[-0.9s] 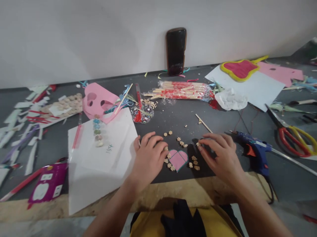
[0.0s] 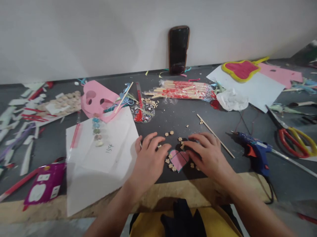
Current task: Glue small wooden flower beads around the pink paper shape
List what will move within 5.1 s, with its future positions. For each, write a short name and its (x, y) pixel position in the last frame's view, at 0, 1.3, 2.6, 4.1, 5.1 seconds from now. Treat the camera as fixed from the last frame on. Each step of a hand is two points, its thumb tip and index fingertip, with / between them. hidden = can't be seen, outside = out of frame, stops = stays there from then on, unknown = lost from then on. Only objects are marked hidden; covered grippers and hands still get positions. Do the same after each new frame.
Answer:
wooden flower bead: (183, 143) (183, 143) (183, 143) (178, 148) (178, 147)
left hand: (164, 150)/(171, 147) (171, 153)/(172, 153) (174, 149)/(176, 150) stops
right hand: (190, 148)/(184, 143) (184, 163)/(179, 160) (186, 164)/(180, 161) (182, 147)/(180, 148) (182, 148)/(181, 149)

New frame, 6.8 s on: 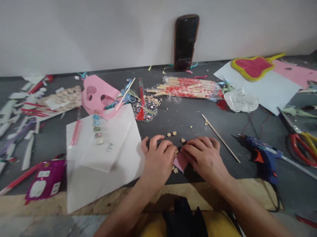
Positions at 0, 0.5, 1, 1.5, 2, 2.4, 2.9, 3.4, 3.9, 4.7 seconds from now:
left hand: (175, 151)/(177, 151) (176, 152)/(177, 153) (176, 152)/(178, 153) (175, 152)/(179, 153) (175, 152)/(178, 153) (178, 153)/(178, 153) (177, 151)/(179, 153) (176, 152)/(179, 153) (176, 152)/(179, 151) (178, 152)/(183, 153)

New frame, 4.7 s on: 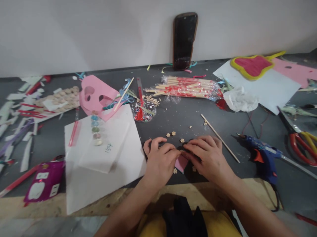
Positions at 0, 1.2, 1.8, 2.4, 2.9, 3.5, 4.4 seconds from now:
wooden flower bead: (182, 140) (182, 140) (182, 140) (182, 140) (182, 140) (183, 141) (183, 151)
left hand: (177, 152)/(182, 153) (176, 152)/(178, 152) (172, 161)/(179, 155) (176, 164)/(181, 156) stops
right hand: (187, 151)/(184, 147) (186, 151)/(182, 151) (185, 152)/(182, 151) (187, 151)/(182, 151) (205, 143)/(200, 142) (187, 141)/(184, 141) (188, 151)/(185, 150)

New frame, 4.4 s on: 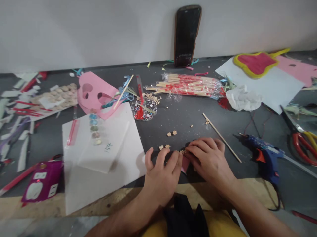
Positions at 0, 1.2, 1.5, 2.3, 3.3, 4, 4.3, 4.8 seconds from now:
pink paper heart: (185, 163) (184, 162) (184, 162) (183, 162) (182, 161) (176, 162) (176, 162) hidden
left hand: (179, 164)/(182, 155) (177, 165)/(181, 157) (178, 165)/(181, 156) (170, 164)/(177, 159) (181, 174)/(181, 166) (182, 174)/(178, 168) stops
right hand: (189, 151)/(186, 150) (187, 152)/(184, 150) (187, 151)/(183, 150) (210, 148)/(204, 146) (197, 154)/(194, 151) (176, 153)/(176, 151) stops

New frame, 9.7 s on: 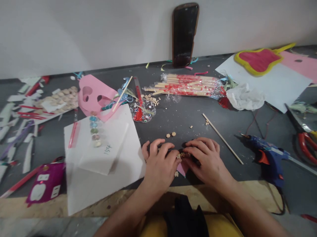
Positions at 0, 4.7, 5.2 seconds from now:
right hand: (186, 155)/(183, 151) (244, 177)/(260, 207) (244, 193)/(260, 227)

